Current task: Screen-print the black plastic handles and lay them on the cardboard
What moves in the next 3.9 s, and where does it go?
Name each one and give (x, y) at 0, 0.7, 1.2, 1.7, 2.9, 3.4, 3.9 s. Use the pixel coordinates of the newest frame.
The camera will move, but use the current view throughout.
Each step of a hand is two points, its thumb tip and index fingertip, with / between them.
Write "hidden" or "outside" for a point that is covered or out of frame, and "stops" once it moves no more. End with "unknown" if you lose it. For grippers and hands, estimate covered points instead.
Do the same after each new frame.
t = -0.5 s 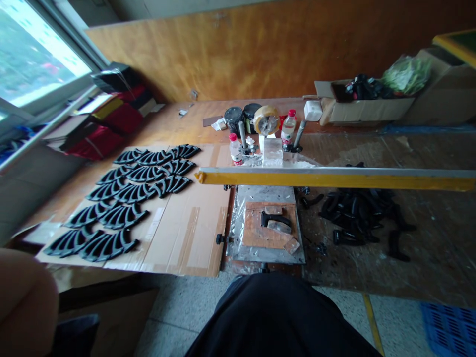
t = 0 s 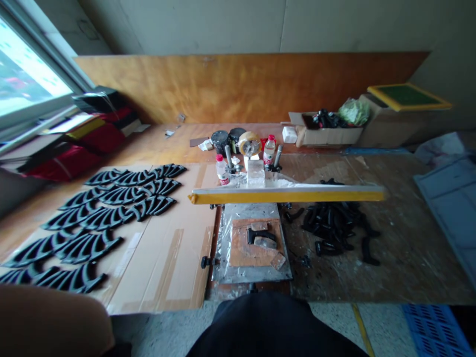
aluminium printing screen frame: (286, 192) (264, 240) (263, 236) (264, 236) (266, 194) (266, 194) (272, 237)
small ink-covered squeegee: (256, 174) (256, 174) (255, 241) (257, 242) (254, 172) stops
black plastic handle: (261, 235) hidden hidden hidden hidden (183, 261) (183, 261)

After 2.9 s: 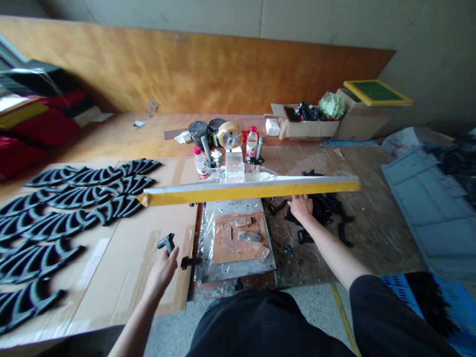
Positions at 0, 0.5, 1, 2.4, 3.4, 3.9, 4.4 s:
aluminium printing screen frame: (249, 187) (249, 187) (257, 230) (256, 230) (282, 181) (282, 181) (259, 229)
black plastic handle: hidden (243, 229) hidden hidden hidden (133, 283) (133, 283)
black plastic handle: (278, 206) (278, 206) hidden hidden (274, 209) (242, 231) hidden
right hand: (288, 203)/(290, 201) (258, 225)/(249, 223) (277, 203)/(275, 202) (253, 180)/(251, 169) (282, 213)/(278, 214) (248, 228)/(241, 227) (280, 195)/(276, 193)

